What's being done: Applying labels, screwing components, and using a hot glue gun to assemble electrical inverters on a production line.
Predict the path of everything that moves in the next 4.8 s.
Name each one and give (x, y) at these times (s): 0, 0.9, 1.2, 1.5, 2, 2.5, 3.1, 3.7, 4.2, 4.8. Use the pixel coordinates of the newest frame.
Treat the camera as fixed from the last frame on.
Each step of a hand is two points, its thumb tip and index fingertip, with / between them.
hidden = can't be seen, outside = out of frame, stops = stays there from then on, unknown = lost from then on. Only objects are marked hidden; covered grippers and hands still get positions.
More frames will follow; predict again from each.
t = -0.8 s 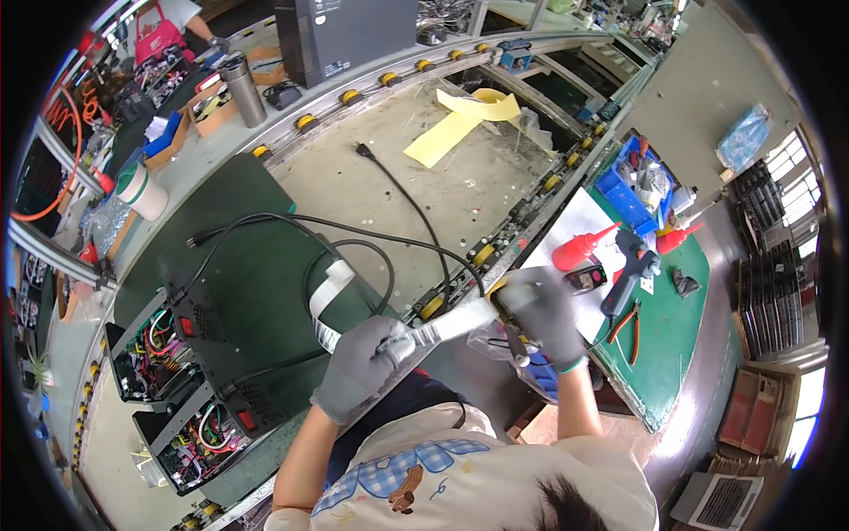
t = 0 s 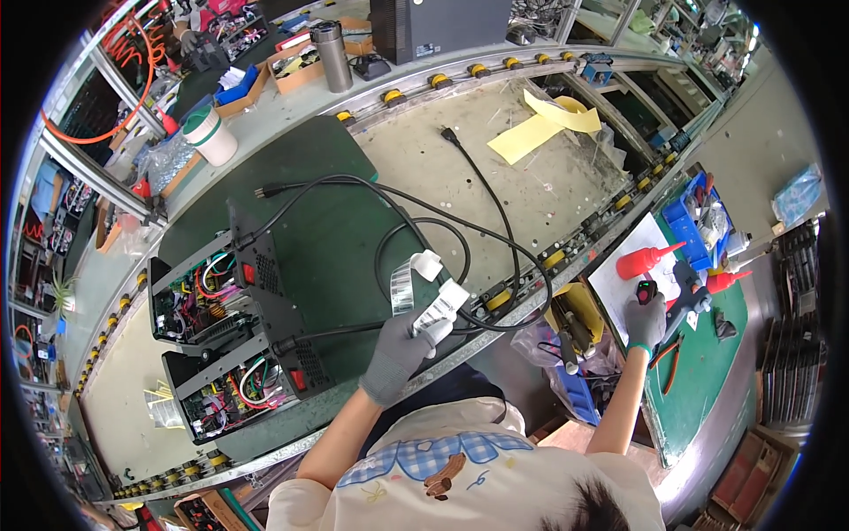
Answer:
white barcode label strip: (424, 303) (420, 302) (421, 302) (420, 300) (415, 312) (414, 303) (417, 304) (410, 307) (404, 317) (398, 324)
black handheld barcode scanner: (646, 293) (474, 388) (475, 384) (478, 386) (463, 342) (474, 384) (470, 382) (560, 341) (641, 300) (641, 300)
left hand: (448, 329)/(450, 328) (431, 331)/(429, 324) (432, 332)/(430, 320) (433, 331)/(430, 323) (438, 340)/(442, 336) (427, 335)/(434, 330) (430, 337)/(433, 331) (430, 343)/(434, 339) (445, 367)/(453, 350) (444, 356)/(449, 361)
right hand: (634, 301)/(652, 301) (478, 351)/(460, 377) (480, 348)/(462, 374) (484, 352)/(460, 378) (472, 323)/(455, 317) (477, 353)/(455, 369) (470, 353)/(454, 370) (580, 314)/(555, 323) (501, 336)/(505, 313) (456, 354)/(458, 339)

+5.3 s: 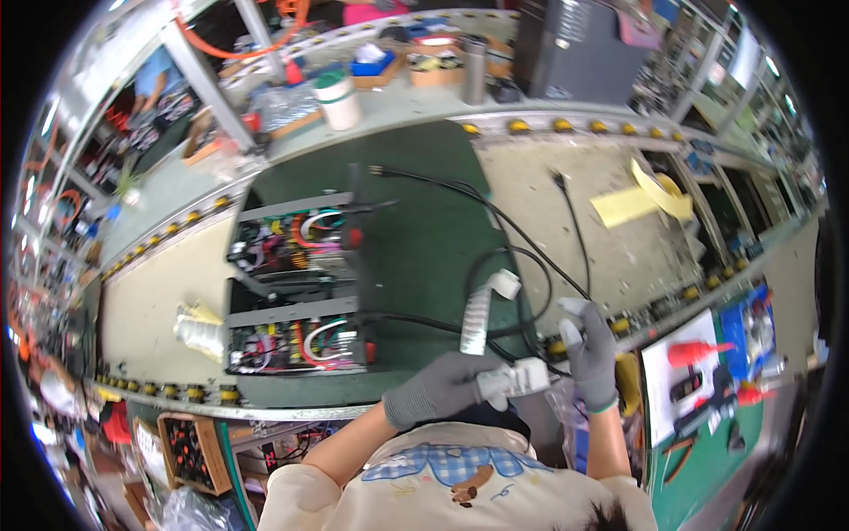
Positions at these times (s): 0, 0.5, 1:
white barcode label strip: (483, 342) (323, 422) (147, 456)
left hand: (499, 385)/(501, 395) (223, 488)/(251, 484) (122, 477)/(118, 465)
right hand: (558, 329)/(561, 306) (463, 335)/(450, 321) (151, 394)/(130, 379)

